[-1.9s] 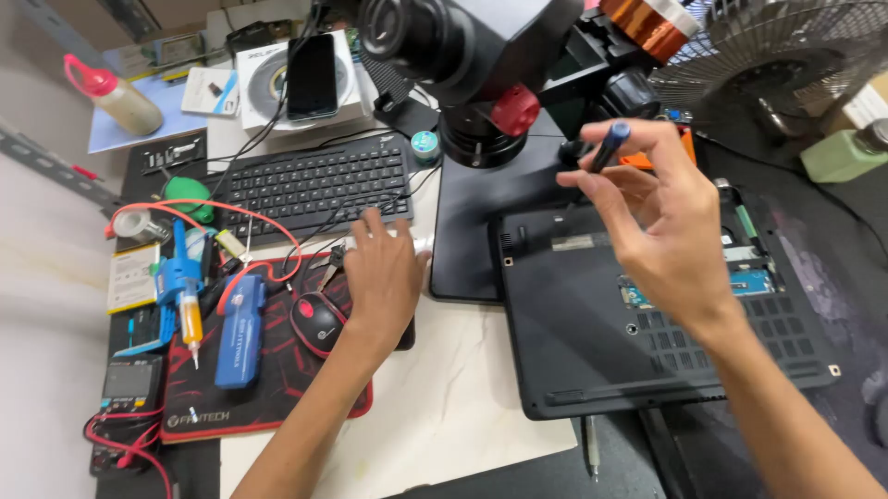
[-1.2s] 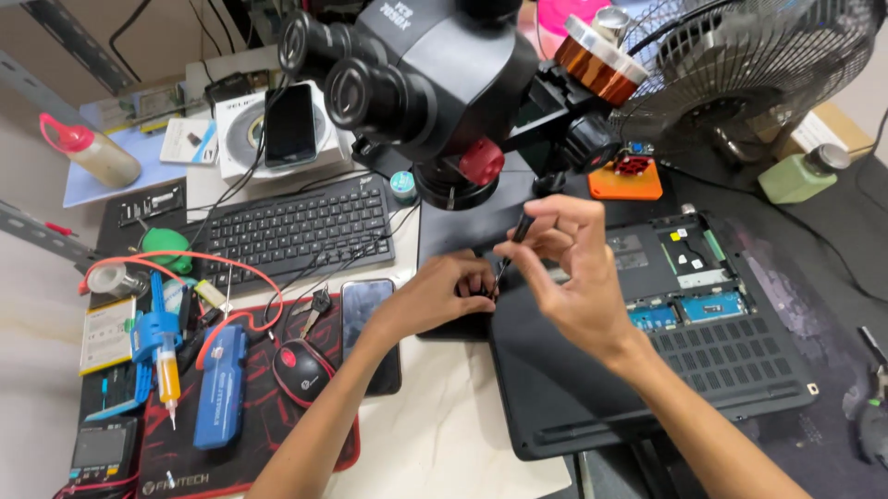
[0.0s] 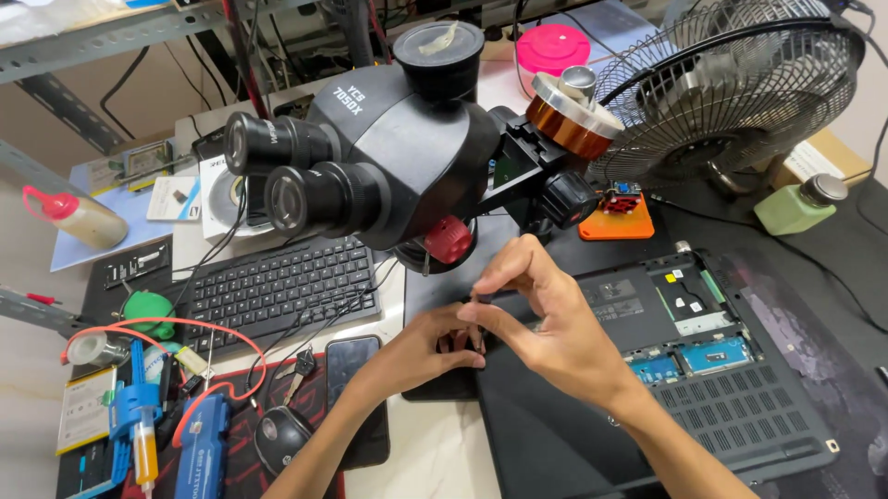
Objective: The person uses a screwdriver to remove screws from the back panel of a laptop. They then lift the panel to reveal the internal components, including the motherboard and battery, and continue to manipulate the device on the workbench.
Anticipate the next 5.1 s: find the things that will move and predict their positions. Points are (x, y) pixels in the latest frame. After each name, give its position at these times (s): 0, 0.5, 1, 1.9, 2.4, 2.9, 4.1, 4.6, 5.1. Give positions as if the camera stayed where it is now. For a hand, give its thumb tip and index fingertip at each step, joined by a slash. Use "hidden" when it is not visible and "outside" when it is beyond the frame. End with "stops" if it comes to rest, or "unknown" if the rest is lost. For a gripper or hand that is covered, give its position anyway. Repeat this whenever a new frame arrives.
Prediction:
dark blue precision screwdriver: (476, 302) (470, 309) (472, 312) (476, 312) (475, 309) (505, 288) (737, 336) (823, 345) (804, 281)
left hand: (485, 364)/(469, 346) (484, 363)/(475, 342) (484, 363)/(476, 343) (485, 365)/(472, 342) (480, 363)/(469, 343) (481, 359)/(470, 351) (551, 402)/(579, 375) (557, 404)/(577, 394) (554, 392)/(569, 382)
right hand: (472, 315)/(488, 290) (471, 323)/(470, 291) (478, 314)/(477, 294) (482, 316)/(477, 293) (471, 326)/(484, 290) (510, 295)/(526, 250) (716, 343)/(720, 336) (801, 350)/(795, 336) (782, 300)/(777, 257)

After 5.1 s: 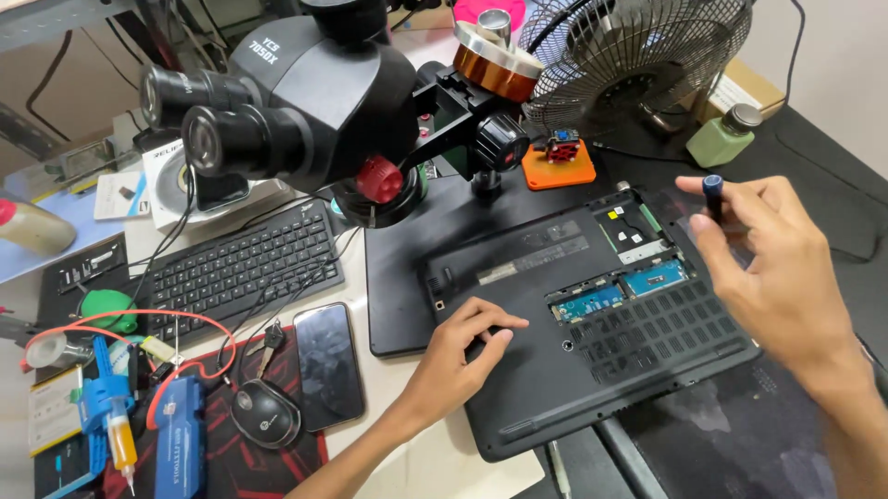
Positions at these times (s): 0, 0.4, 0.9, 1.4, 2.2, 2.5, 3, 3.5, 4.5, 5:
dark blue precision screwdriver: (713, 201) (639, 248) (619, 279) (617, 311) (597, 320) (591, 322) (595, 324) (596, 319) (608, 311) (602, 317)
left hand: (506, 336)/(521, 325) (523, 319)/(539, 307) (546, 307)/(559, 300) (561, 354)/(565, 343) stops
right hand: (696, 221)/(690, 182) (630, 261)/(688, 207) (612, 296)/(659, 250) (600, 332)/(652, 292) (600, 345)/(625, 311) (616, 329)/(621, 312) (604, 346)/(632, 315) (609, 333)/(622, 306) (609, 331)/(638, 296) (614, 336)/(633, 300)

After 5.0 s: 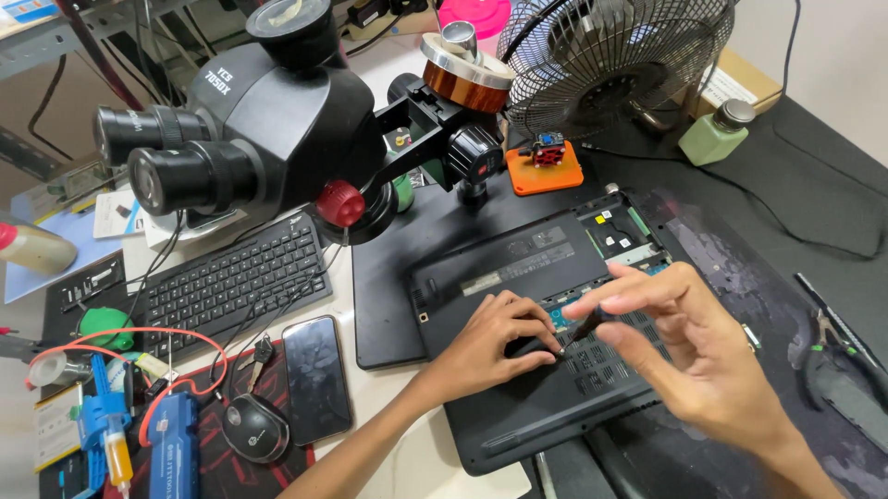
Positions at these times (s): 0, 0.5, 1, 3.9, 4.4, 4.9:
dark blue precision screwdriver: (587, 326) (583, 325) (596, 308) hidden (629, 261) (423, 219)
left hand: (552, 366)/(554, 354) (551, 365)/(552, 353) (552, 365)/(553, 352) (519, 281)/(515, 259) (421, 274)/(430, 254) (419, 291)/(380, 252)
right hand: (600, 345)/(616, 308) (601, 342)/(625, 309) (612, 320)/(636, 282) unknown

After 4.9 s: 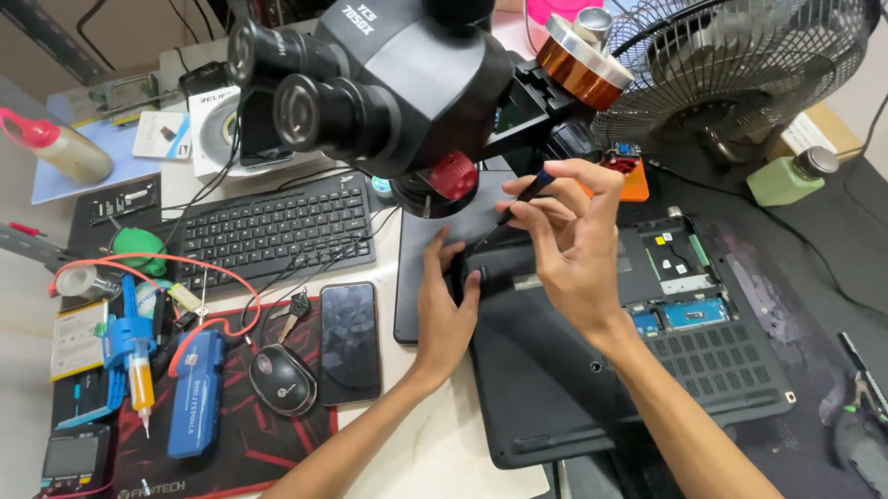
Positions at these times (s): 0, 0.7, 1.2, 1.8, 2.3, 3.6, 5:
dark blue precision screwdriver: (519, 202) (495, 200) (488, 206) (495, 207) (499, 209) (491, 212) (486, 216)
black stereo microscope: (416, 83) (416, 83) (416, 83) (416, 83) (427, 79) (412, 48) (412, 48)
left hand: (472, 274)/(443, 226) (482, 269)/(470, 248) (471, 271)/(468, 262) (472, 273)/(470, 263) (429, 223)/(426, 228) (466, 279)/(468, 271) (466, 278)/(467, 271)
right hand: (520, 208)/(558, 166) (485, 208)/(516, 171) (479, 212)/(500, 197) (480, 211)/(509, 198) (481, 217)/(510, 196) (478, 217)/(496, 190) (472, 222)/(493, 194)

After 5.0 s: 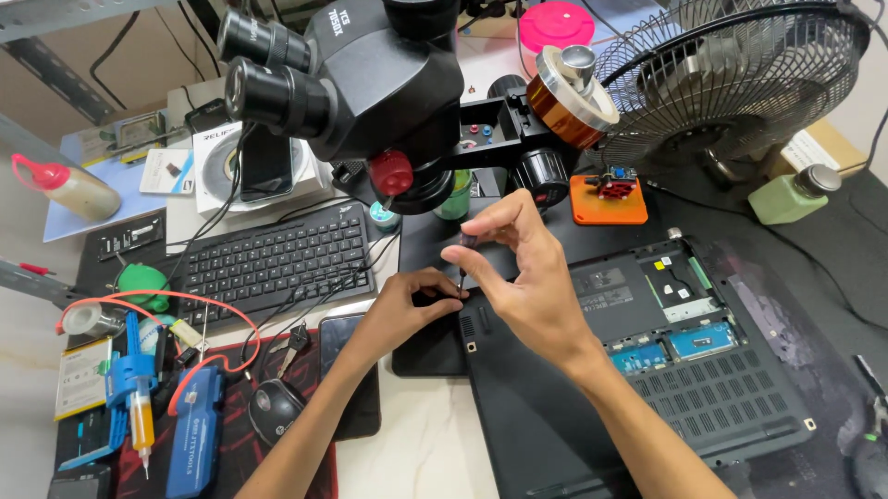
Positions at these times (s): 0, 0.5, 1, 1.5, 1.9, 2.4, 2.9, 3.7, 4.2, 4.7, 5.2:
dark blue precision screwdriver: (466, 249) (463, 245) (467, 249) (461, 243) (460, 246) (466, 232) (493, 225) (610, 296) (677, 288) (832, 299) (832, 301)
left hand: (456, 308)/(457, 300) (457, 307)/(458, 300) (457, 307)/(458, 300) (458, 307)/(458, 300) (457, 306)/(457, 299) (458, 308)/(459, 298) (460, 302)/(457, 296) (549, 296)/(559, 309) (619, 286)/(641, 305) (760, 368)/(772, 363) (666, 316)/(678, 314)
right hand: (453, 256)/(472, 228) (454, 255)/(465, 228) (457, 253)/(471, 229) (451, 253)/(462, 225) (450, 257)/(461, 225) (467, 245)/(477, 205) (492, 236)/(516, 189) (570, 319)/(586, 291) (643, 296)/(662, 282) (807, 312)/(803, 309) (809, 319)/(805, 315)

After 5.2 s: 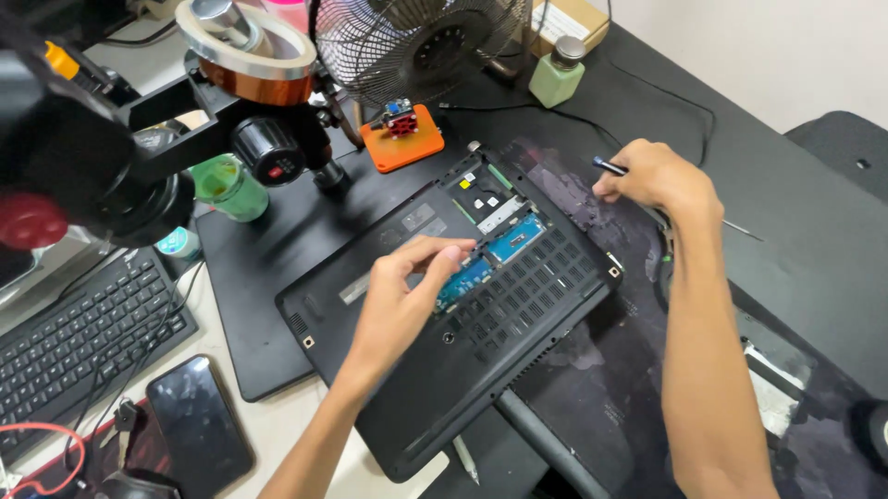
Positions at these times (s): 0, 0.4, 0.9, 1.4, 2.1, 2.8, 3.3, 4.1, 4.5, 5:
dark blue precision screwdriver: (617, 171) (553, 94) (303, 197) (285, 215) (393, 125) (402, 136) (399, 142) (399, 137) (392, 141) (399, 133)
left hand: (454, 255)/(470, 246) (307, 248)/(311, 235) (330, 267)/(332, 254) (335, 266)/(336, 253) (372, 270)/(363, 240) (378, 273)/(370, 238) (385, 268)/(378, 237) (422, 210)/(411, 208) stops
right hand: (606, 193)/(604, 190) (535, 131)/(520, 89) (308, 205)/(310, 152) (292, 219)/(282, 172) (392, 127)/(410, 80) (390, 136)/(419, 88) (384, 131)/(409, 101) (396, 115)/(406, 92) (391, 127)/(397, 101) (387, 132)/(405, 101)

